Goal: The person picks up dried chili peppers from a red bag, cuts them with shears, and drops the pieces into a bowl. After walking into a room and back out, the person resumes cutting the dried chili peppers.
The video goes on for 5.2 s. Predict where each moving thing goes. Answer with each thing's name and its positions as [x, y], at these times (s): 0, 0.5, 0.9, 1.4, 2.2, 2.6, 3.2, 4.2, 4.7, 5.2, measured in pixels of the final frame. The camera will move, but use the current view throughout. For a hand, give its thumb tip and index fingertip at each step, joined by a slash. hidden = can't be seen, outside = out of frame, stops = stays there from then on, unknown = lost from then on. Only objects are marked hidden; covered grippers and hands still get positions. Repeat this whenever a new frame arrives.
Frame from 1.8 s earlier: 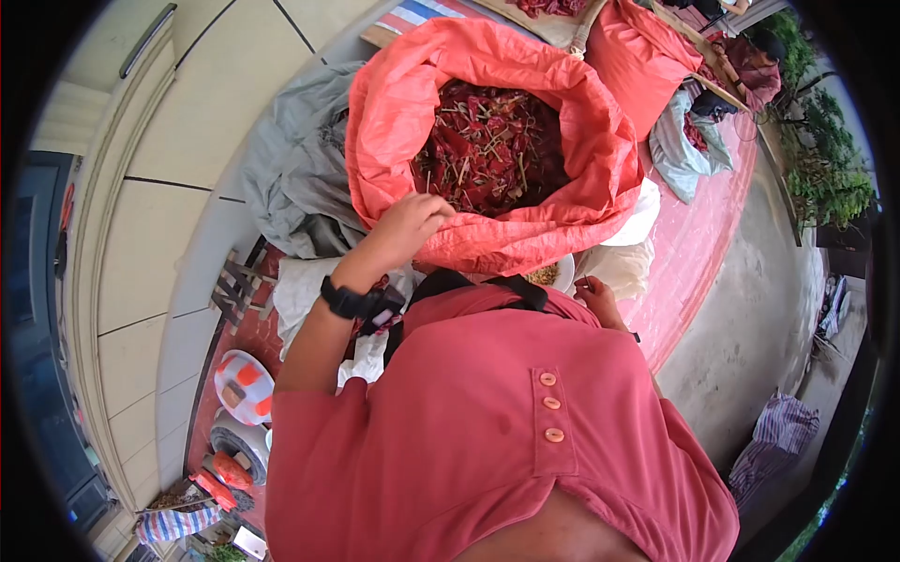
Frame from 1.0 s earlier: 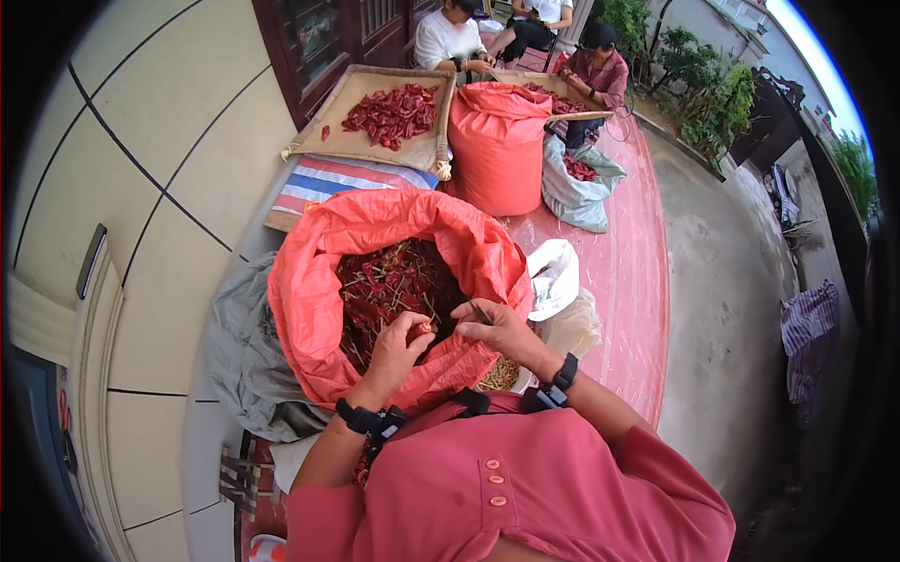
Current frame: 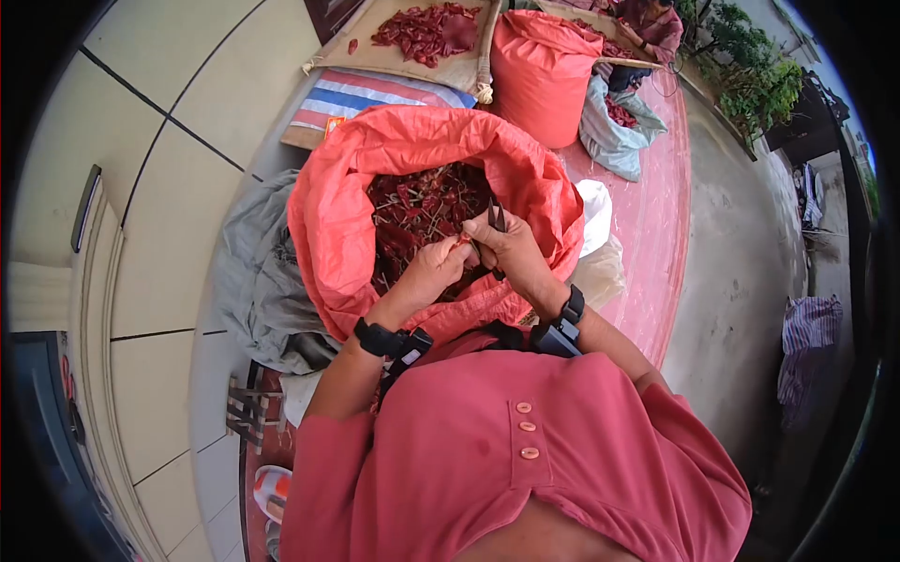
small dark shears: [496, 229] [516, 242] [564, 303] [566, 315] [527, 223] [478, 258] [521, 252] [556, 312] [585, 323] [527, 247]
dried red chili pepper: [463, 243] [459, 289] [369, 381] hidden hidden hidden hidden hidden hidden hidden
dried red chili pepper: hidden hidden hidden [421, 270] [474, 237] [454, 253] [483, 270] hidden hidden hidden
left hand: [468, 244]/[471, 265] [461, 296]/[456, 300] [371, 389]/[373, 385] [415, 282]/[422, 266] [480, 251]/[459, 250] [467, 261]/[470, 251] [493, 276]/[483, 278] [399, 367]/[399, 363] [392, 256]/[397, 250] [462, 256]/[457, 241]
right hand: [470, 222]/[477, 235] [495, 228]/[499, 240] [551, 313]/[550, 312] [554, 323]/[552, 319] [500, 241]/[495, 231] [460, 264]/[457, 253] [503, 250]/[499, 260] [554, 319]/[551, 308] [579, 329]/[577, 327] [513, 269]/[505, 260]

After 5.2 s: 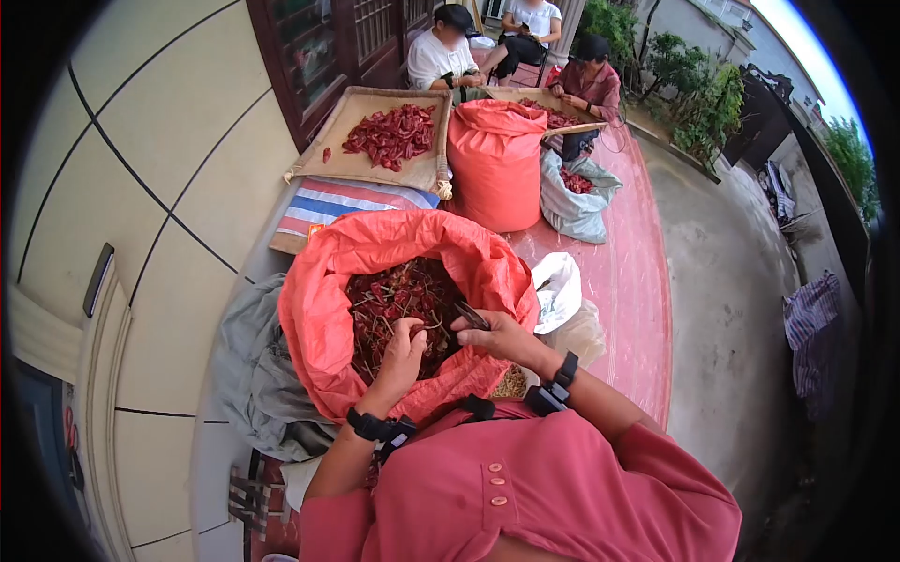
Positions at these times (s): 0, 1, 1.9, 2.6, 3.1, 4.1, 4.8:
small dark shears: [474, 318] [436, 343] [529, 370] [543, 376] [550, 363] [485, 337] [502, 352]
dried red chili pepper: hidden hidden hidden [380, 284] [392, 290] [349, 451] hidden
left hand: [422, 334]/[418, 322] [426, 344]/[424, 345] [371, 470]/[370, 460] [393, 297]/[375, 279] [394, 295]/[392, 289] [353, 456]/[354, 451] [368, 365]/[373, 355]
right hand: [463, 338]/[458, 332] [427, 333]/[429, 334] [522, 383]/[520, 378] [535, 384]/[540, 388] [535, 372]/[536, 372] [471, 351]/[464, 344] [490, 362]/[483, 357]

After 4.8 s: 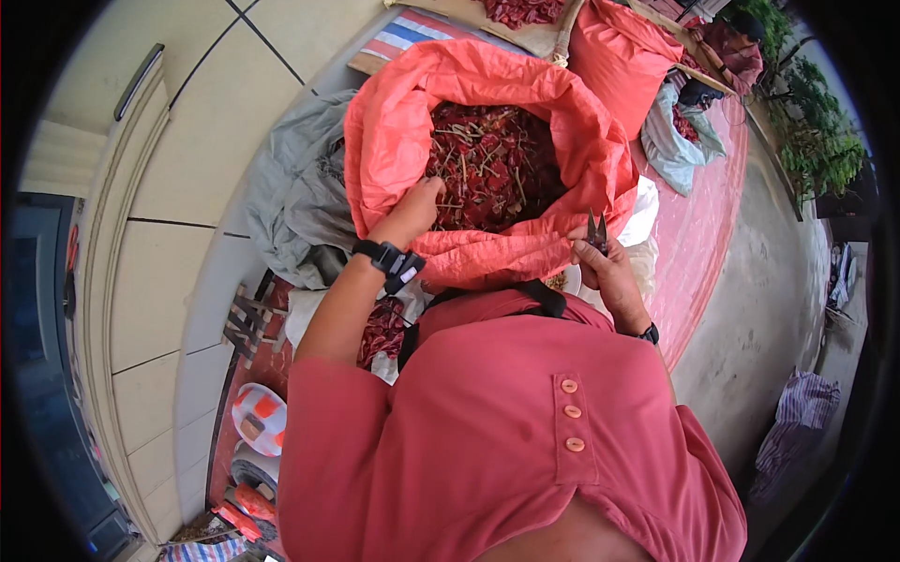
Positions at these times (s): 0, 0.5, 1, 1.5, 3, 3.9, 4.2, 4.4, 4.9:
small dark shears: [596, 239] [615, 255] [622, 237] [593, 155] [567, 175] [643, 230] [610, 280] [591, 280] [608, 290]
dried red chili pepper: hidden hidden hidden [530, 153] [527, 189] [423, 281] hidden hidden hidden
left hand: [430, 200]/[440, 191] [424, 213]/[427, 214] [433, 202]/[443, 186] [541, 167]/[534, 133] [531, 199]/[525, 188] [431, 292]/[428, 281] [381, 328]/[374, 316] [384, 324]/[386, 315] [528, 207]/[518, 196]
right hand: [580, 243]/[573, 236] [599, 258]/[594, 252] [606, 243]/[599, 237] [566, 160]/[570, 148] [545, 175]/[545, 179] [614, 241]/[614, 236] [598, 288]/[595, 284] [585, 293]/[580, 286] [597, 296]/[593, 289]

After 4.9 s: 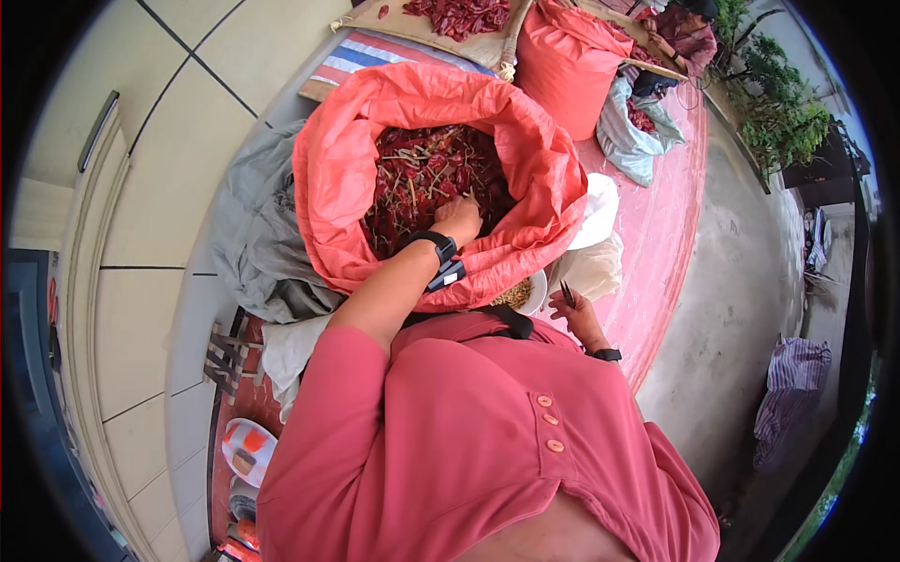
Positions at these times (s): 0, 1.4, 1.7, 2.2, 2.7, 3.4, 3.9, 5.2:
small dark shears: [568, 296] [500, 178] [505, 183] [510, 188] [487, 211] [469, 220] [513, 252] [522, 216]
dried red chili pepper: hidden [460, 181] [460, 184] [464, 197] [448, 211] [442, 228] [404, 206] [417, 258]
left hand: [479, 224]/[469, 214] [454, 188]/[458, 190] [452, 187]/[459, 179] [465, 208]/[463, 192] [448, 219]/[442, 201] [439, 230]/[433, 218] [416, 211]/[393, 181] [427, 207]/[430, 210]
right hand: [558, 303]/[553, 297] [469, 187]/[473, 186] [485, 181]/[479, 189] [489, 190]/[481, 198] [476, 224]/[491, 198] [468, 228]/[476, 213] [515, 229]/[491, 247] [487, 225]/[497, 208]

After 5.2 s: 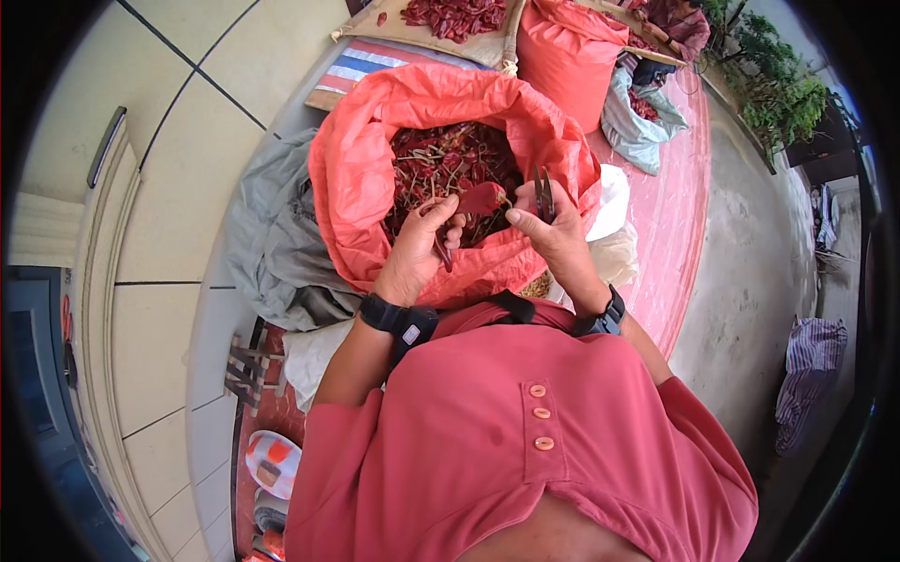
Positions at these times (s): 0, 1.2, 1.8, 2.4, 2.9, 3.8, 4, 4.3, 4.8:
small dark shears: [544, 201] [496, 188] [483, 185] [588, 221] [577, 279] hidden hidden hidden hidden
dried red chili pepper: [480, 200] [476, 193] [462, 194] [434, 210] [359, 356] hidden hidden hidden hidden
white woven sack of chilies: [316, 360] [316, 360] [316, 360] [316, 360] [316, 360] [316, 360] [316, 360] [319, 374] [332, 373]
left hand: [449, 200]/[453, 203] [474, 198]/[474, 185] [467, 197]/[460, 190] [457, 219]/[445, 196] [369, 359]/[364, 358] [422, 377]/[421, 371] [445, 370]/[443, 366] [428, 366]/[419, 361] [396, 361]/[395, 357]
right hand: [512, 211]/[520, 195] [496, 191]/[505, 189] [468, 193]/[469, 207] [566, 226]/[577, 239] [562, 281]/[570, 289] [586, 309]/[592, 312] [588, 309]/[593, 312] [586, 304]/[590, 306] [572, 289]/[577, 292]

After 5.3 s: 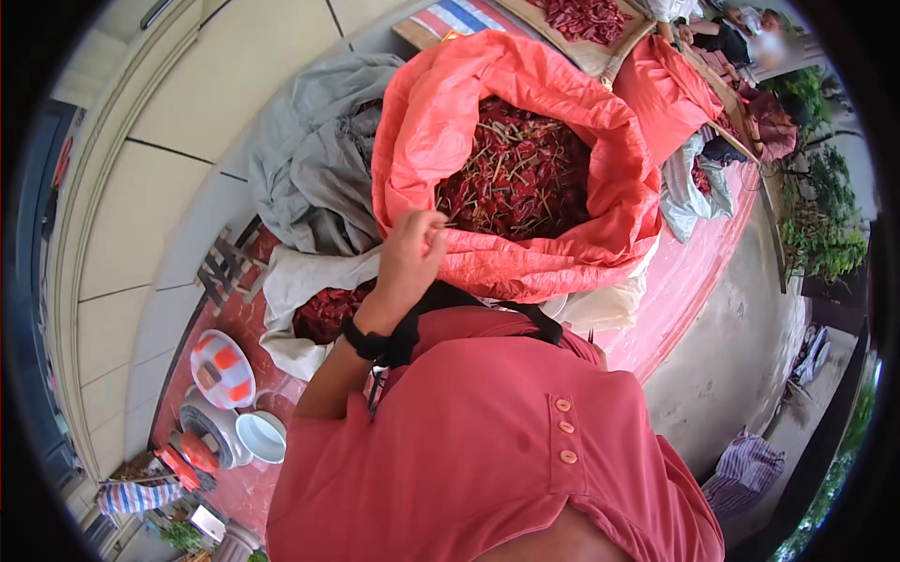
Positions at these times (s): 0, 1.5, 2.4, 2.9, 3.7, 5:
small dark shears: hidden [622, 187] [570, 293] [414, 390] [372, 371] [259, 395]
dried red chili pepper: hidden [553, 151] [531, 302] [407, 403] [387, 441] [234, 488]
left hand: [440, 235]/[440, 221] [528, 152]/[529, 143] [551, 326]/[530, 287] [425, 410]/[411, 396] [400, 445]/[392, 437] [228, 485]/[232, 481]
right hand: [578, 345]/[578, 349] [607, 179]/[594, 179] [541, 300]/[538, 297] [408, 401]/[404, 399] [376, 386]/[376, 384] [263, 405]/[267, 401]

